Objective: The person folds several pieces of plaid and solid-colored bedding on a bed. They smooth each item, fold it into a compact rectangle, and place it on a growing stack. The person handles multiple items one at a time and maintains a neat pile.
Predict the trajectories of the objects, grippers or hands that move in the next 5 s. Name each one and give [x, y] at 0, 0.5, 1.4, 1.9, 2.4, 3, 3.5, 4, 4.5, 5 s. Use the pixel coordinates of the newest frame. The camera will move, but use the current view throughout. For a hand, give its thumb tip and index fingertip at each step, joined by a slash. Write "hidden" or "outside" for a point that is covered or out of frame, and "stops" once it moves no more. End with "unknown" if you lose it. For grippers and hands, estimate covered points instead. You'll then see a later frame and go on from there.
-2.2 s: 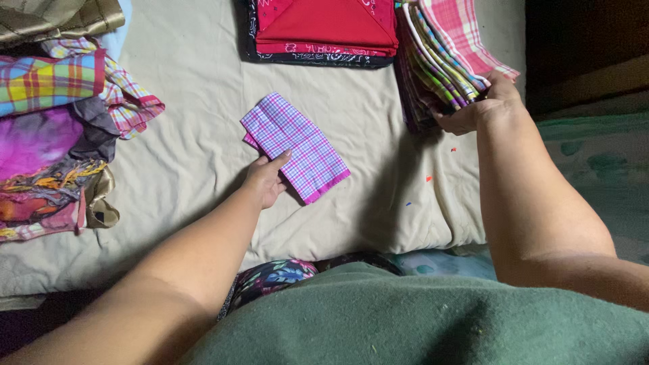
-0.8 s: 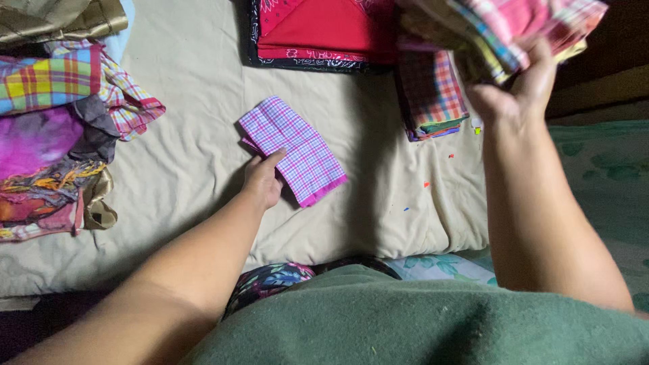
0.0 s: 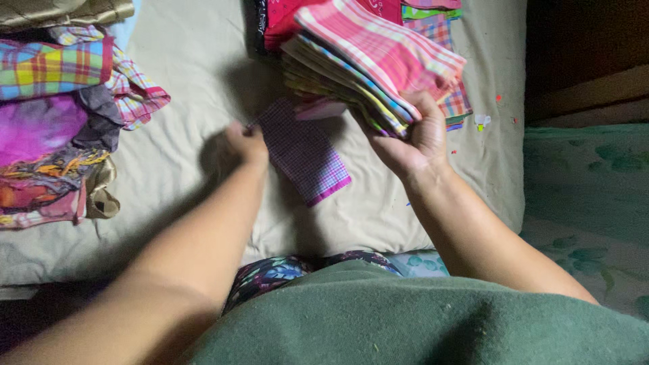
purple checked handkerchief: [303, 152] [302, 151] [298, 145] [291, 154] [289, 125] [301, 133] hidden hidden hidden hidden
stack of folded cloths with pink plaid top: [375, 61] [413, 80] [408, 81] [406, 81] [407, 81] [387, 48] [312, 122] [319, 123] [303, 123] [287, 120]
left hand: [259, 131]/[242, 128] [267, 111]/[266, 112] [313, 164]/[284, 140] [289, 163]/[247, 158] [262, 96]/[260, 100] [289, 137]/[288, 136] [291, 138]/[307, 134] [278, 129]/[303, 132] [292, 131]/[288, 129] [255, 115]/[289, 116]
right hand: [405, 93]/[375, 81] [438, 110]/[410, 95] [433, 108]/[405, 94] [434, 109]/[406, 97] [436, 110]/[409, 95] [419, 87]/[387, 74] [331, 162]/[314, 158] [346, 166]/[339, 169] [339, 161]/[335, 187] [296, 116]/[307, 119]

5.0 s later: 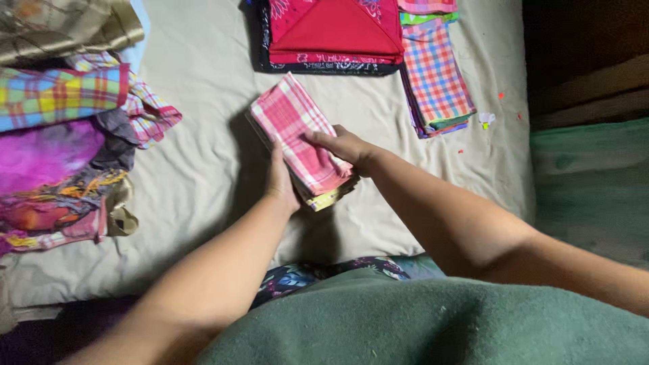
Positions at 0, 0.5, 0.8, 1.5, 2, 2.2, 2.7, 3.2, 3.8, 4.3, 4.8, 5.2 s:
stack of folded cloths with pink plaid top: [302, 140] [449, 88] [496, 43] [473, 57] [469, 52] [455, 64] stops
white plaid handkerchief with red border: [148, 112] [148, 112] [148, 112] [148, 112] [148, 112] [148, 112] [148, 112] [181, 76] [300, 84] [370, 64] [322, 148] [326, 157]
left hand: [274, 136]/[305, 136] [455, 87]/[416, 77] [486, 55]/[446, 41] [455, 98]/[427, 71] [447, 111]/[424, 81] [430, 139]/[411, 108] [258, 144]/[236, 131] [234, 96]/[214, 80] [283, 78]/[280, 69] [302, 49]/[295, 7] [251, 214]/[261, 206] [257, 170]/[237, 170]
right hand: [313, 135]/[321, 138] [479, 78]/[454, 91] [527, 41]/[502, 48] [444, 55]/[444, 21] [436, 54]/[442, 16] [437, 51]/[442, 13] [343, 126]/[340, 108] [302, 161]/[297, 150] [344, 104]/[340, 96] [465, 27]/[478, 25] [399, 217]/[393, 210] [399, 172]/[421, 163]

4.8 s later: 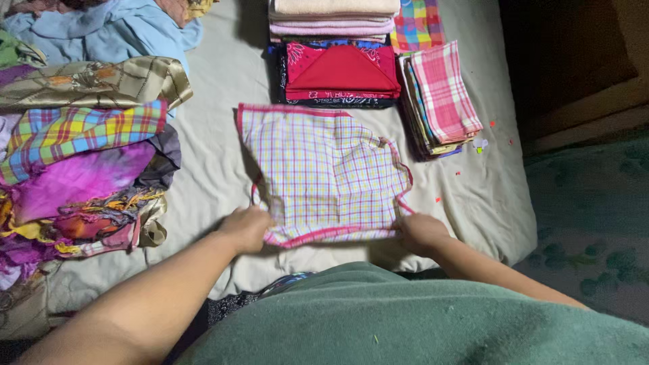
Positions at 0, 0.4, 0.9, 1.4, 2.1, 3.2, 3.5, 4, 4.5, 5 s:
white plaid handkerchief with red border: [327, 176] [331, 185] [322, 155] [312, 101] [317, 173] [322, 190] [324, 196] stops
left hand: [262, 240]/[271, 232] [267, 199]/[249, 200] [226, 139]/[237, 137] [204, 140]/[201, 136] [234, 209]/[231, 205] [237, 221]/[237, 227] [233, 237]/[232, 242] [243, 164]/[239, 168] [250, 191]/[255, 183] [255, 174]/[253, 170]
right hand: [402, 239]/[395, 233] [399, 197]/[419, 189] [433, 134]/[432, 143] [442, 141]/[439, 144] [408, 191]/[405, 198] [408, 214]/[414, 220] [412, 219]/[419, 227] [396, 160]/[413, 153] [397, 155]/[406, 149] [393, 148]/[397, 149]

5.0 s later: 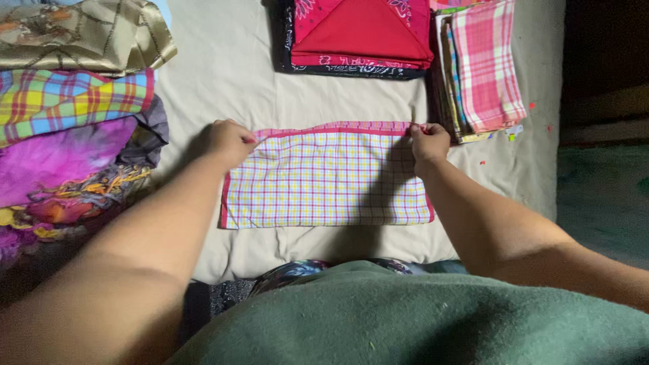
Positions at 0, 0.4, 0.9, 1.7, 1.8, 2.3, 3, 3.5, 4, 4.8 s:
white plaid handkerchief with red border: [327, 176] [318, 151] [333, 141] [323, 143] [321, 146] [317, 144] [317, 144] [317, 144] [318, 148] [292, 137]
left hand: [255, 144]/[253, 139] [219, 96]/[218, 91] [245, 156]/[222, 140] [212, 179]/[213, 170] [216, 182]/[217, 176] [308, 132]/[304, 120] [317, 128]/[303, 97] [299, 166]/[274, 133] [250, 184]/[227, 157] [218, 125]/[247, 134]
right hand: [412, 123]/[416, 125] [421, 107]/[428, 113] [415, 175]/[440, 169] [424, 181]/[426, 186] [421, 179]/[422, 183] [329, 156]/[323, 132] [318, 138]/[319, 104] [330, 163]/[334, 132] [402, 174]/[416, 157] [261, 153]/[270, 111]

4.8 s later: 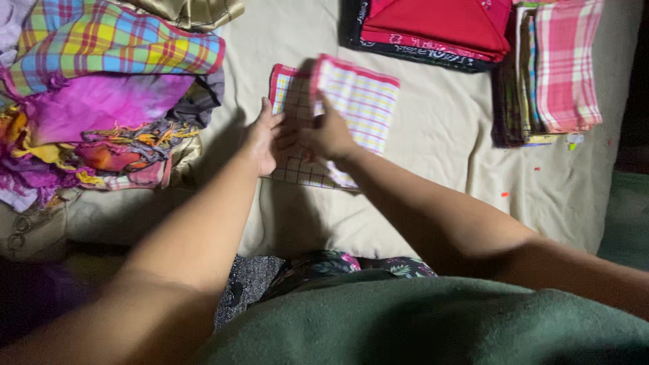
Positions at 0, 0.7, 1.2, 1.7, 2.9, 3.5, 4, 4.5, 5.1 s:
white plaid handkerchief with red border: [340, 124] [317, 134] [321, 130] [351, 118] [330, 139] [330, 139] [329, 137] [326, 110] [325, 123]
left hand: [267, 101]/[291, 114] [274, 123]/[265, 114] [297, 114]/[290, 101] [312, 112]/[276, 111] [324, 147]/[290, 110] [340, 212]/[324, 174] [311, 201]/[314, 193] [290, 118]/[295, 115] [284, 148]/[276, 120]
right hand: [307, 136]/[321, 93] [338, 113]/[339, 101] [368, 96]/[371, 89] [414, 132]/[418, 132] [334, 129]/[334, 91] [349, 178]/[352, 144] [395, 174]/[387, 160] [367, 107]/[376, 70] [368, 97]/[372, 93]

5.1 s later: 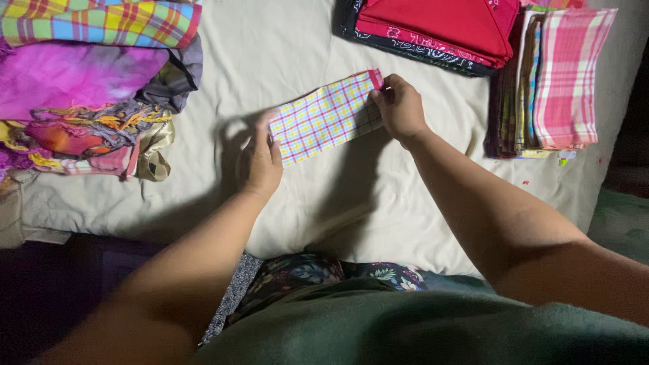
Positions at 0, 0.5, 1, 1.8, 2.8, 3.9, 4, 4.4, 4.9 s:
white plaid handkerchief with red border: [324, 118] [321, 115] [322, 113] [322, 113] [439, 142] [590, 72] [581, 72] stops
left hand: [278, 141]/[272, 110] [288, 144]/[265, 107] [299, 139]/[286, 104] [306, 144]/[262, 115] [389, 94]/[394, 88] outside [633, 76]/outside [593, 110]/outside [515, 111]/[560, 70]
right hand: [373, 92]/[377, 88] [370, 91]/[381, 79] [365, 94]/[367, 79] [343, 98]/[372, 58] [488, 186]/[481, 166] [614, 122]/outside [582, 112]/outside [552, 119]/[642, 113] [552, 124]/[648, 106]

